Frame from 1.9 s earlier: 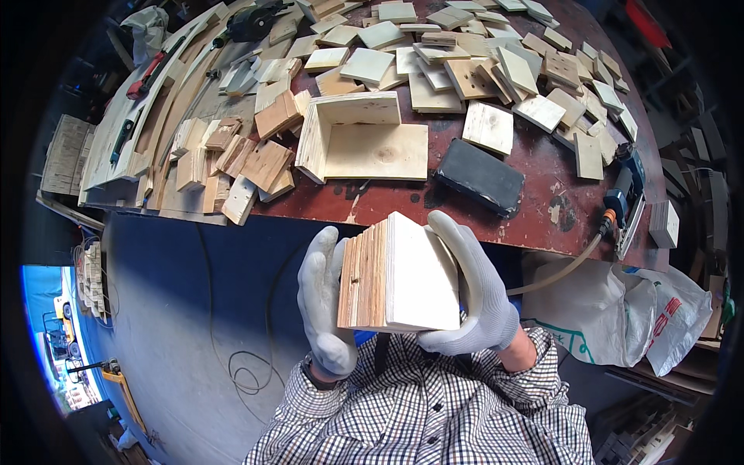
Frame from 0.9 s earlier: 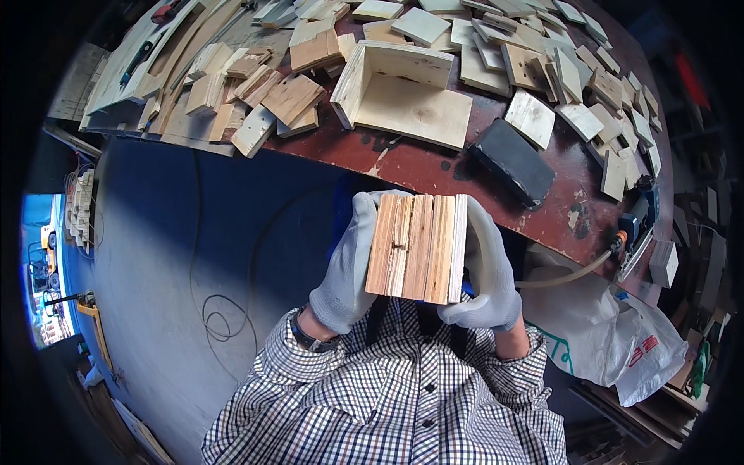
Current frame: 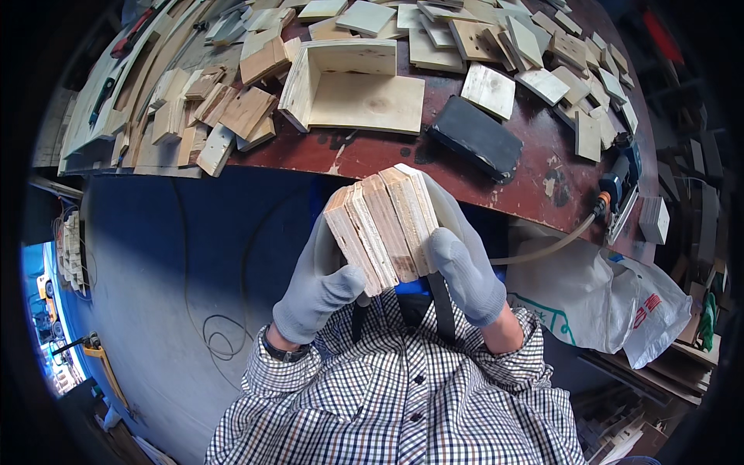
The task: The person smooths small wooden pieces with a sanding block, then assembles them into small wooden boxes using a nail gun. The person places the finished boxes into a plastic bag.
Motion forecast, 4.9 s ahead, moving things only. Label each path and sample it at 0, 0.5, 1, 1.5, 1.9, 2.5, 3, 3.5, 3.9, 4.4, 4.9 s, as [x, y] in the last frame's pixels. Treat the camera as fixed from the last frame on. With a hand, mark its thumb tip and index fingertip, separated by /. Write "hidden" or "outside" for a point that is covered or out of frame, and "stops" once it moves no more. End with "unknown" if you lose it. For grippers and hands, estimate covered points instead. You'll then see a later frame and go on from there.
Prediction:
stacked plywood block with reddish edges: [381, 229] [379, 229] [582, 258] [559, 291] [549, 304] [541, 314] hidden hidden hidden hidden hidden
pale stacked plywood block: [654, 220] [654, 220] [654, 220] [654, 220] [654, 220] [654, 220] [654, 220] [652, 220] [668, 234] [665, 259] [666, 259]
white woven sack with green and red print: [566, 291] [566, 291] [566, 291] [564, 284] [560, 282] [568, 305] [559, 302] [575, 301] [566, 300] [562, 312] [579, 307]
left hand: [351, 276]/[352, 199] [369, 285]/[351, 204] [351, 244]/[362, 192] [447, 263]/[448, 211] [562, 276]/[535, 280] [561, 275]/[551, 280] [546, 300]/[535, 295] [572, 263]/[566, 272] [550, 247]/[548, 255] [548, 252]/[544, 259] [566, 246]/[567, 247]
right hand: [425, 237]/[419, 177] [420, 241]/[418, 182] [578, 320]/[623, 233] [575, 319]/[590, 297] [535, 316]/[556, 304] [534, 334]/[542, 306] [549, 315]/[554, 318] [642, 212]/[659, 223] [674, 256]/[669, 235] [657, 312]/[671, 253] [639, 295]/[679, 261]

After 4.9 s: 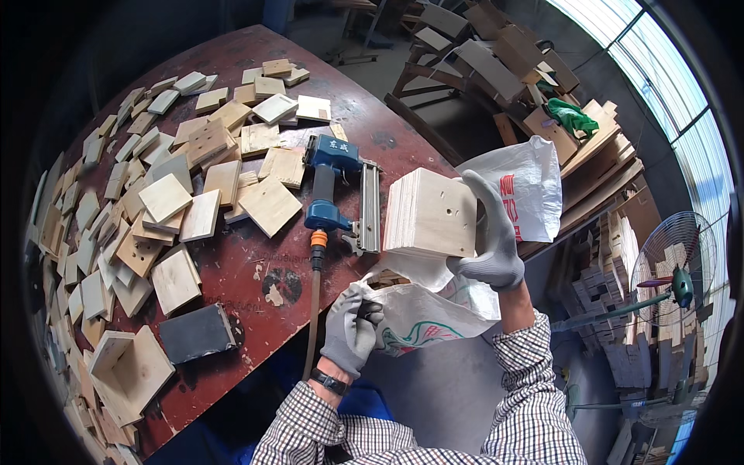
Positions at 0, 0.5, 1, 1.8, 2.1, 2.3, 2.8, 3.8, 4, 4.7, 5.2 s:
pale stacked plywood block: [430, 215] [433, 205] [428, 195] [411, 153] [406, 154] [406, 154] [406, 154] [406, 154] [409, 150] [321, 427] [305, 429]
white woven sack with green and red print: [430, 306] [427, 306] [425, 308] [424, 309] [417, 310] [414, 311] [441, 310] [418, 325] stops
left hand: [357, 292]/[359, 290] [365, 307]/[369, 314] [362, 310]/[367, 315] [364, 316]/[366, 319] [355, 319]/[359, 320] [356, 319]/[360, 320] [364, 306]/[369, 300] [311, 397]/[322, 378] [239, 429]/[249, 408] [276, 426]/[303, 380] [320, 445]/[308, 405]
right hand: [451, 264]/[463, 175] [441, 243]/[460, 165] [433, 229]/[456, 156] [407, 161]/[436, 141] [463, 179]/[467, 170] [471, 288]/[507, 258] [520, 302]/[515, 304] [401, 185]/[448, 155] [400, 166]/[439, 148] outside/[321, 335] outside/[313, 327]

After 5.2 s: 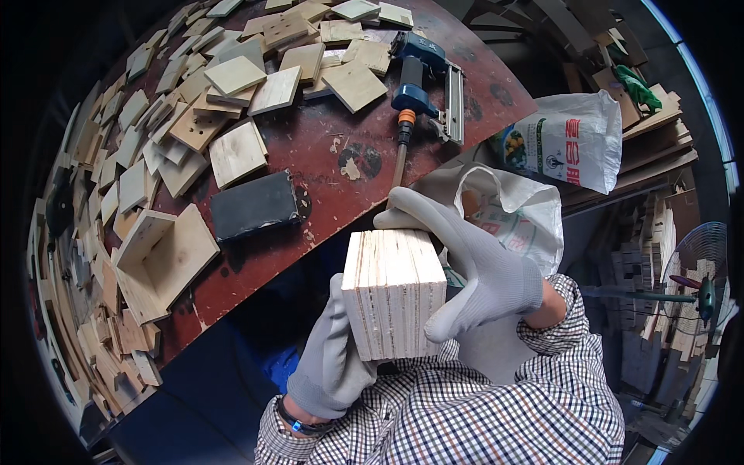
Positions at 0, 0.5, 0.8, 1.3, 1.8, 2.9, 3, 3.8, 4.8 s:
pale stacked plywood block: [393, 293] [394, 298] [395, 299] [381, 296] [411, 268] [486, 57] stops
black rectangular block: [255, 206] [255, 206] [255, 206] [255, 206] [255, 206] [255, 206] [255, 206] [315, 184] [299, 149]
three-sided plywood corner jig: [162, 260] [162, 260] [162, 260] [162, 260] [162, 260] [162, 260] [162, 260] [166, 256] [192, 226]
left hand: [381, 335]/[377, 285] [350, 301]/[370, 277] [354, 305]/[371, 276] [396, 341]/[390, 279] [351, 285]/[363, 260] [228, 337]/[222, 334] [232, 337]/[218, 327] [167, 294]/[159, 295] [159, 318]/[120, 313]
right hand: [439, 360]/[405, 189] [438, 344]/[399, 197] [438, 342]/[399, 199] [420, 349]/[381, 226] [435, 303]/[403, 193] [367, 87]/[362, 48] [343, 108]/[334, 66] [358, 187]/[309, 153] [237, 219]/[215, 183]

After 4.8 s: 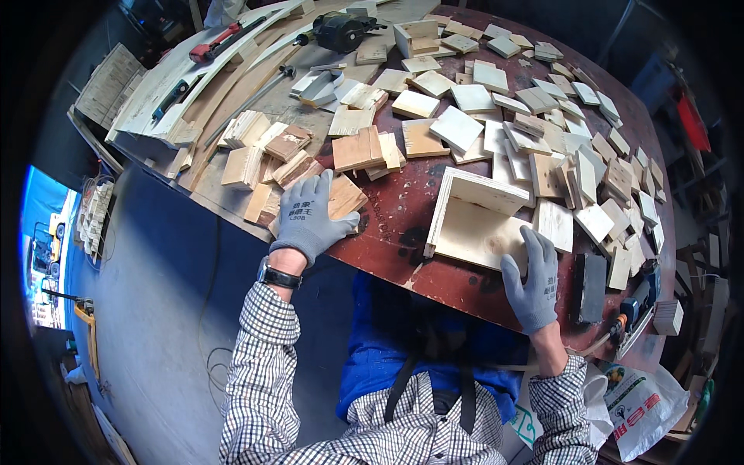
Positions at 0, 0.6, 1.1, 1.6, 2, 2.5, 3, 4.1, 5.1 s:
three-sided plywood corner jig: [479, 221] [489, 222] [468, 215] [470, 216] [465, 216] [469, 218] [468, 220] [465, 213] [475, 224]
brown plywood square with dark knots: [342, 198] [453, 267] [487, 232] [459, 223] [454, 223] [453, 225] [453, 225] hidden hidden
tan plywood square with several holes: [546, 174] [546, 174] [546, 174] [546, 174] [546, 174] [537, 169] [548, 205] [456, 218] [463, 230]
thick pale plywood square with nail marks: hidden [571, 187] [571, 187] [571, 187] [571, 187] [571, 187] [571, 187] [571, 187] [500, 138]
smooth tan plywood square: hidden hidden hidden hidden hidden hidden hidden [574, 191] [566, 169]
left hand: [354, 217]/[325, 167] [432, 301]/[447, 227] [432, 263]/[410, 205] [448, 257]/[431, 207] [445, 253]/[425, 211] [442, 253]/[424, 214] [444, 255]/[424, 211] [445, 250]/[425, 213] [448, 256]/[429, 216]
right hand: [510, 261]/[529, 228] [480, 293]/[501, 244] [502, 242]/[509, 228] [464, 252]/[489, 227] [468, 257]/[487, 223] [523, 187]/[546, 176] [573, 226]/[556, 214] [464, 255]/[488, 214] [534, 178]/[543, 151]

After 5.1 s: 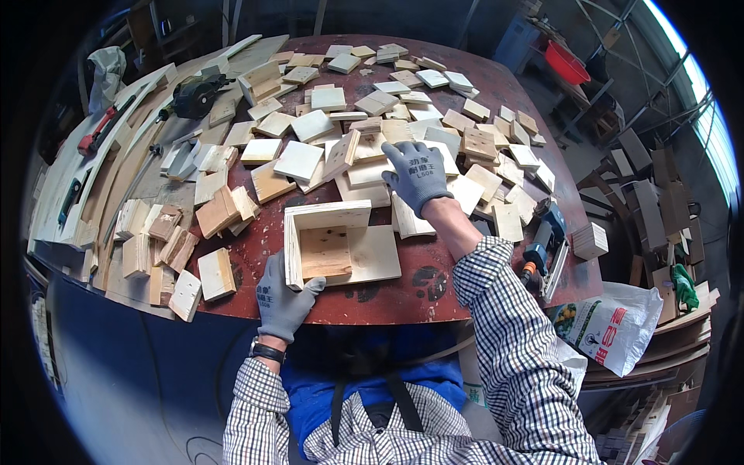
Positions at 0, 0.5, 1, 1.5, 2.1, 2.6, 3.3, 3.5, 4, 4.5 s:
three-sided plywood corner jig: [335, 243] [334, 244] [335, 243] [327, 238] [323, 239] [325, 240] [316, 237] [309, 236] [312, 243] [329, 242]
thick pale plywood square with nail marks: [341, 155] [303, 157] stops
smooth tan plywood square: [415, 157] [411, 150] [389, 200] [325, 246] [328, 245] [322, 247] [313, 245] [310, 246] [313, 249] [318, 249]
left hand: [323, 280]/[293, 251] [325, 281]/[293, 251] [327, 278]/[294, 250] [322, 280]/[292, 250] [321, 280]/[292, 251] [324, 279]/[290, 249] [313, 275]/[282, 254] [305, 275]/[278, 252] [309, 278]/[283, 256] [324, 277]/[289, 253]
right hand: [385, 178]/[387, 150] [413, 154]/[418, 149] [407, 206]/[404, 189] [362, 267]/[342, 254] [348, 278]/[344, 226] [342, 282]/[355, 229] [339, 272]/[345, 237] [333, 272]/[344, 238] [330, 277]/[346, 239] [425, 192]/[430, 185]

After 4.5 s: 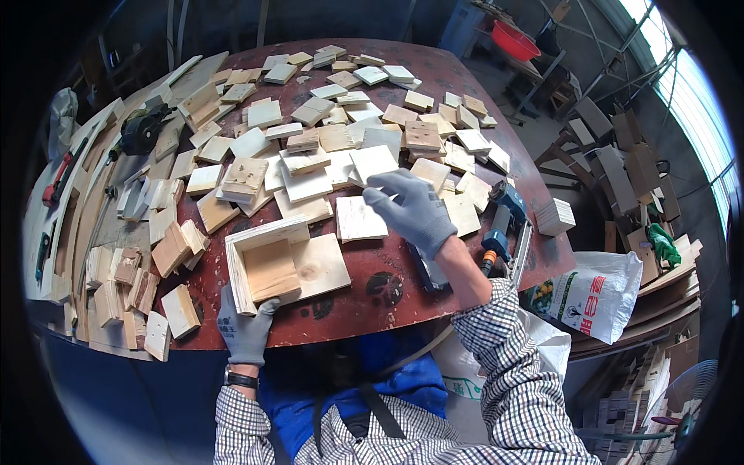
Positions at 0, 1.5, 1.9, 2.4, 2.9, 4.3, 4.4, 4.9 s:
reddish plywood square with nail holes: [422, 136] [271, 271] [270, 272] [264, 273] [271, 268] stops
rough brown plywood square: hidden [424, 146] [424, 146] [424, 146] [424, 146] [428, 140] [436, 130] [297, 263]
right hand: [368, 198]/[374, 189] [271, 304]/[287, 254] [293, 304]/[306, 254] [288, 299]/[297, 259] [293, 299]/[298, 247] [416, 153]/[441, 143] [424, 145]/[453, 135] [322, 288]/[291, 239]

